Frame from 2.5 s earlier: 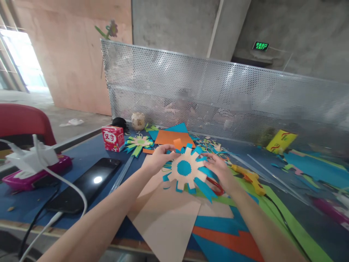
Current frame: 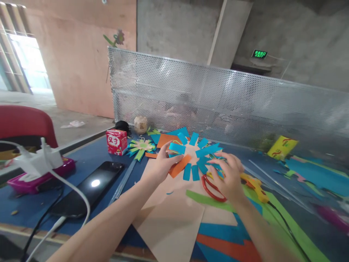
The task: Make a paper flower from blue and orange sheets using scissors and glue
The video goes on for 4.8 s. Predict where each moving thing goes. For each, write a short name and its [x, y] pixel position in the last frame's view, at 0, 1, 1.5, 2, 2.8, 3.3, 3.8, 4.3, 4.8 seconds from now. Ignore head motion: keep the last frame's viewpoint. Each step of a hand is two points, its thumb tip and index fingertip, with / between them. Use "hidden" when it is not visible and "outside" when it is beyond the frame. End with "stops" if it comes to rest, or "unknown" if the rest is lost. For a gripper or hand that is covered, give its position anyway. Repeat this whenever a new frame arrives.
blue and beige paper flower: [192, 154] [180, 148] [178, 144] [182, 148] [185, 153] [184, 152] [184, 152] [182, 151] [181, 150]
orange paper strip: [180, 167] [166, 182] [170, 180] [169, 182] [169, 189] stops
yellow hot glue gun: [255, 186] [255, 186] [244, 178] [252, 163] [210, 155] [209, 155] [208, 155] [207, 155] [205, 157]
left hand: [185, 156]/[178, 145] [176, 152]/[167, 151] [175, 149]/[165, 152] [177, 152]/[169, 150] [183, 156]/[174, 154] [183, 156]/[174, 154] [182, 156]/[173, 154] stops
right hand: [212, 167]/[209, 164] [210, 172]/[207, 173] [241, 180]/[253, 184] [249, 165]/[261, 170] [213, 166]/[219, 159] [214, 166]/[217, 159] [214, 168]/[216, 159] [216, 170]/[215, 159] [216, 171]/[213, 161]

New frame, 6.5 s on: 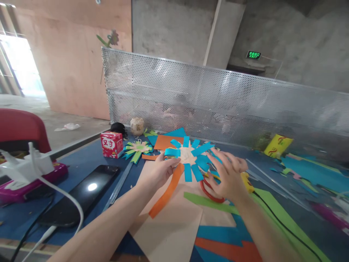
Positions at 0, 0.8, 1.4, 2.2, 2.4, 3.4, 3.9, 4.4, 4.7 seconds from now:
blue and beige paper flower: [187, 156] [194, 159] [199, 174] [196, 180] [198, 172] [215, 171] [218, 172] [216, 172] [215, 173]
orange paper strip: [169, 191] [181, 186] [214, 165] [176, 151] [179, 162] [194, 171] [200, 180] stops
left hand: [181, 159]/[174, 156] [180, 151]/[181, 156] [181, 174]/[193, 168] [167, 147]/[175, 141] [174, 152]/[179, 145] [195, 187]/[204, 160] [198, 194]/[208, 163] [200, 192]/[206, 167] [200, 192]/[204, 165]
right hand: [210, 170]/[207, 155] [211, 165]/[212, 153] [209, 167]/[212, 155] [208, 172]/[210, 157] [210, 172]/[211, 165] [230, 180]/[228, 183] [231, 186]/[230, 186] [228, 188]/[227, 186] [229, 187]/[226, 188]

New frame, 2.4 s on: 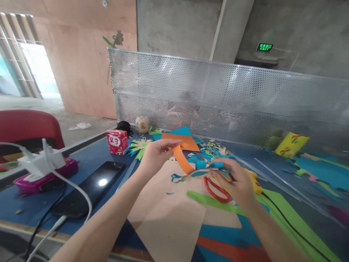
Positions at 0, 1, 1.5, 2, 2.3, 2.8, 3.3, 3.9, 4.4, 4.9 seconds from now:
blue and beige paper flower: [201, 170] [220, 171] [225, 172] [223, 172] [222, 173] [215, 171] [198, 172] [188, 178] stops
orange paper strip: [182, 159] [197, 171] [204, 180] [203, 181] [203, 181] [190, 173] [181, 142] [177, 161] stops
red and yellow scissors: [217, 187] [217, 187] [217, 187] [217, 187] [217, 187] [217, 187] [217, 187] [217, 187] [218, 178] [218, 170]
left hand: [176, 149]/[182, 143] [197, 185]/[206, 157] [200, 192]/[210, 160] [202, 190]/[209, 165] [201, 190]/[206, 163] [195, 183]/[200, 144] [176, 143]/[172, 123] [180, 151]/[181, 154] [181, 152]/[181, 156] [179, 151]/[181, 152]
right hand: [214, 171]/[214, 163] [234, 179]/[232, 182] [235, 185]/[234, 185] [232, 187]/[231, 185] [233, 186]/[230, 187] [234, 184]/[228, 185] [214, 169]/[215, 167] [212, 183]/[211, 172] [226, 186]/[225, 181] [215, 176]/[216, 163]

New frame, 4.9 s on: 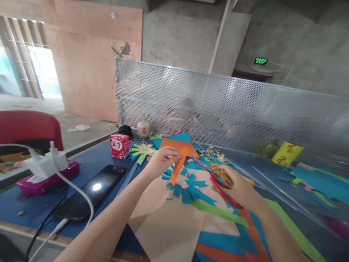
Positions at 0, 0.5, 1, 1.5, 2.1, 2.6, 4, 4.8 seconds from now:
blue and beige paper flower: [186, 183] [186, 184] [186, 185] [185, 184] [183, 184] [183, 183] [193, 180] [213, 178]
orange paper strip: [178, 167] [178, 169] [179, 171] [179, 171] [157, 198] [157, 198] [180, 159] [197, 184]
red and yellow scissors: [218, 176] [219, 181] [215, 182] [215, 181] [220, 178] [235, 187] [235, 187] hidden
left hand: [180, 157]/[182, 158] [179, 158]/[180, 158] [183, 160]/[184, 161] [184, 161]/[186, 162] [179, 157]/[179, 159] [167, 172]/[184, 161] [184, 155]/[188, 147] [191, 189]/[196, 169]
right hand: [214, 182]/[215, 170] [213, 188]/[212, 175] [213, 187]/[209, 177] [211, 186]/[210, 179] [216, 179]/[221, 179] [197, 201]/[190, 184] [201, 185]/[205, 169] [237, 196]/[228, 185]

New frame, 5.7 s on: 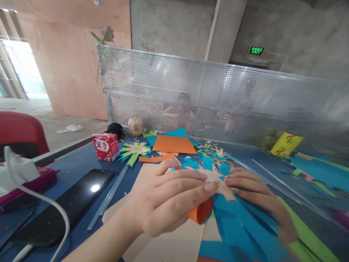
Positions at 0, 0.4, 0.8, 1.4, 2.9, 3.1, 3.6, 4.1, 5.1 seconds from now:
blue and beige paper flower: [218, 189] [219, 190] [217, 189] [198, 183] [215, 187] [214, 186] [213, 187] [216, 188] [198, 188]
orange paper strip: [201, 210] [200, 215] [197, 210] [182, 159] [206, 213] [204, 213] [200, 221] [199, 211] [177, 159]
left hand: [195, 201]/[218, 191] [198, 204]/[219, 203] [195, 203]/[212, 197] [184, 156]/[185, 150] [197, 222]/[212, 221] [195, 220]/[210, 212] [196, 212]/[215, 203] [201, 235]/[210, 185] [181, 158]/[179, 145]
right hand: [248, 205]/[232, 194] [249, 204]/[233, 195] [240, 202]/[227, 192] [211, 179]/[213, 178] [251, 208]/[241, 196] [248, 206]/[237, 193] [248, 208]/[240, 196] [245, 207]/[237, 194] [209, 181]/[207, 175]

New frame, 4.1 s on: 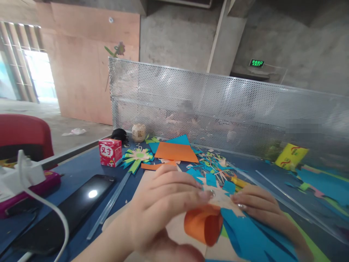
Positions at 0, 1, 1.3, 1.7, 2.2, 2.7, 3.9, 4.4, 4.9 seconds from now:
blue and beige paper flower: [221, 200] [201, 198] [201, 197] [200, 197] [217, 190] [204, 188] [177, 150] [180, 150] [179, 147]
orange paper strip: [204, 224] [181, 167] [182, 168] [181, 167] [191, 209] [187, 213] [183, 176] [185, 177] [186, 175]
left hand: [206, 250]/[216, 198] [185, 168]/[183, 154] [187, 168]/[185, 156] [187, 167]/[187, 157] [185, 167]/[190, 173] [191, 184]/[189, 179] [174, 157]/[172, 155] [175, 158]/[173, 156] [173, 156]/[169, 155]
right hand: [250, 222]/[242, 207] [213, 192]/[210, 185] [213, 192]/[209, 184] [212, 191]/[210, 186] [237, 205]/[237, 205] [229, 201]/[221, 198] [190, 178]/[196, 175] [191, 183]/[189, 185] [232, 178]/[232, 174]

